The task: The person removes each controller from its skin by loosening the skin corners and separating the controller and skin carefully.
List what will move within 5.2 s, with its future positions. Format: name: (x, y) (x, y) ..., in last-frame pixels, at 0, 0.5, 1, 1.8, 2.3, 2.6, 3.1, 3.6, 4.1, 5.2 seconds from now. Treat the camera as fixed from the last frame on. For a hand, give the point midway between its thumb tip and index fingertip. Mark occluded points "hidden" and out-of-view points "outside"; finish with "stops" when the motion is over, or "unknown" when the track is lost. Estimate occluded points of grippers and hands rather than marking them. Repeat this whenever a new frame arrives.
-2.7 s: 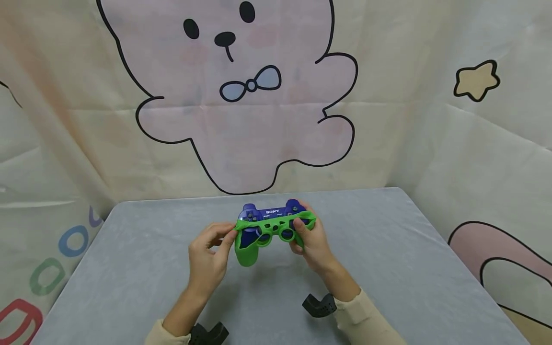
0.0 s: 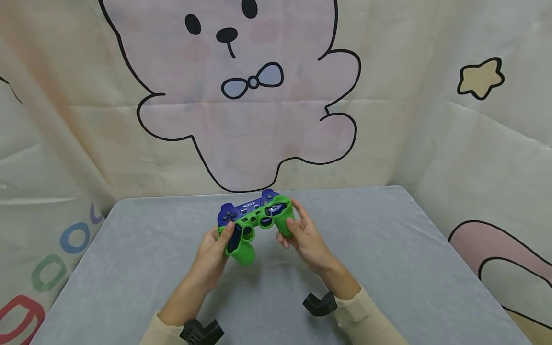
blue game controller: (250, 210) (246, 213) (242, 213) (239, 214) (247, 215) (247, 216) (247, 217) (244, 215) stops
green silicone controller skin: (254, 222) (251, 225) (248, 225) (244, 226) (251, 229) (251, 231) (252, 231) (249, 230) stops
left hand: (239, 222) (233, 222) (222, 217) (216, 219) (224, 218) (225, 220) (224, 218) (219, 219) stops
right hand: (289, 207) (279, 222) (276, 231) (281, 238) (283, 214) (286, 223) (288, 230) (288, 221) (278, 245) (271, 239)

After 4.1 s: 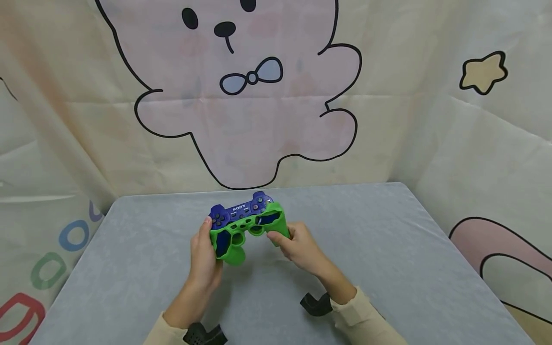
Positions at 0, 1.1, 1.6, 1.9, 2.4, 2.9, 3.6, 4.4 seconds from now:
blue game controller: (241, 213) (240, 214) (235, 211) (233, 209) (239, 213) (239, 215) (253, 229) (273, 201)
green silicone controller skin: (246, 227) (246, 228) (240, 225) (238, 224) (243, 230) (244, 231) (251, 247) (267, 214)
left hand: (218, 217) (217, 217) (212, 216) (211, 214) (216, 214) (215, 213) (231, 223) (248, 219)
right hand: (277, 243) (270, 237) (269, 243) (269, 236) (269, 240) (271, 244) (279, 219) (298, 201)

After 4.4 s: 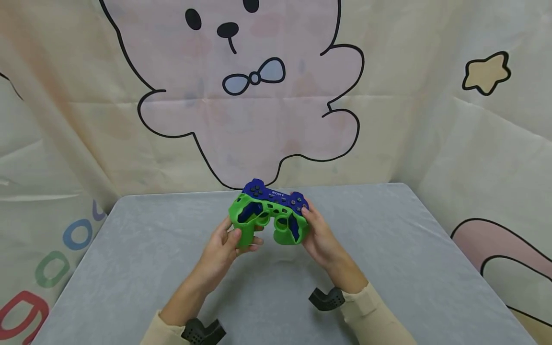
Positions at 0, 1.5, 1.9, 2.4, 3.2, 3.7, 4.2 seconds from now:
blue game controller: (275, 201) (272, 205) (265, 210) (260, 215) (266, 215) (274, 204) (274, 207)
green silicone controller skin: (269, 214) (267, 221) (260, 225) (257, 231) (265, 233) (268, 219) (269, 222)
left hand: (250, 219) (234, 210) (236, 221) (241, 227) (251, 237) (237, 216) (243, 216)
right hand: (300, 201) (300, 198) (293, 203) (287, 207) (293, 206) (301, 202) (295, 205)

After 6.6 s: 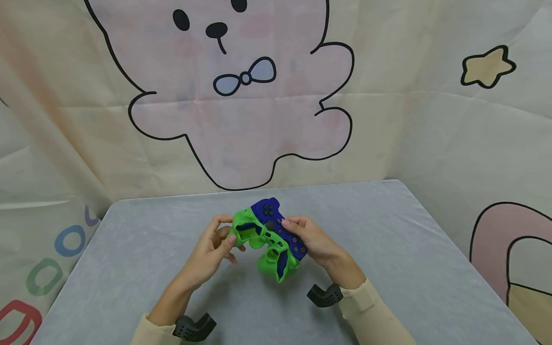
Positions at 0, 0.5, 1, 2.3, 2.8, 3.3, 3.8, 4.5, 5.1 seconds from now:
blue game controller: (279, 229) (278, 225) (279, 218) (277, 225) (267, 235) (263, 235) (266, 234) (268, 233) (273, 223)
green silicone controller skin: (266, 241) (262, 237) (263, 229) (260, 240) (255, 250) (254, 252) (255, 253) (257, 262) (266, 250)
left hand: (240, 230) (230, 227) (224, 220) (223, 226) (238, 225) (230, 231) (229, 233) (242, 229) (255, 232)
right hand: (281, 228) (282, 224) (284, 216) (282, 218) (275, 227) (270, 229) (273, 226) (272, 227) (281, 219)

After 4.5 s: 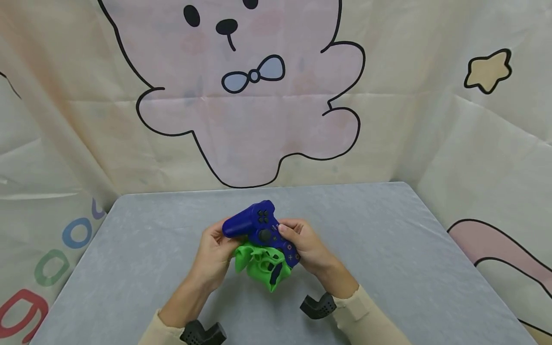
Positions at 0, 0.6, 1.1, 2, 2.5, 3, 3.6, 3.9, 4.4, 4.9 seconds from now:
blue game controller: (273, 233) (279, 223) (283, 227) (267, 226) (241, 204) stops
green silicone controller skin: (262, 263) (271, 250) (281, 256) (280, 248) (262, 217) (268, 220) stops
left hand: (247, 228) (260, 231) (254, 229) (250, 229) (222, 215) (231, 216) (227, 214) stops
right hand: (277, 228) (287, 219) (290, 224) (297, 204) (285, 210) (285, 214) (285, 215) (286, 219) (286, 227) (290, 211)

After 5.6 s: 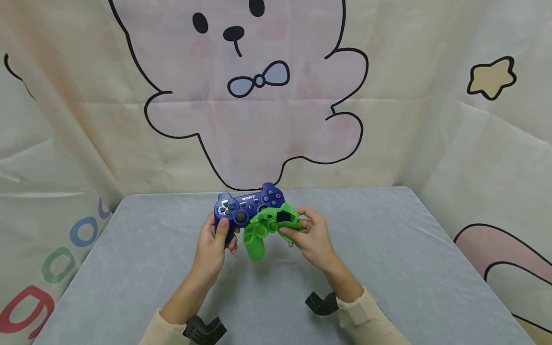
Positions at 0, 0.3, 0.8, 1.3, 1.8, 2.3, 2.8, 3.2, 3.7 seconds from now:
blue game controller: (250, 208) (246, 205) (250, 209) (248, 209) (247, 209) (231, 198) (225, 193) (232, 192) (233, 189)
left hand: (232, 215) (229, 214) (232, 215) (230, 213) (229, 215) (213, 207) (208, 207) (214, 207) (214, 204)

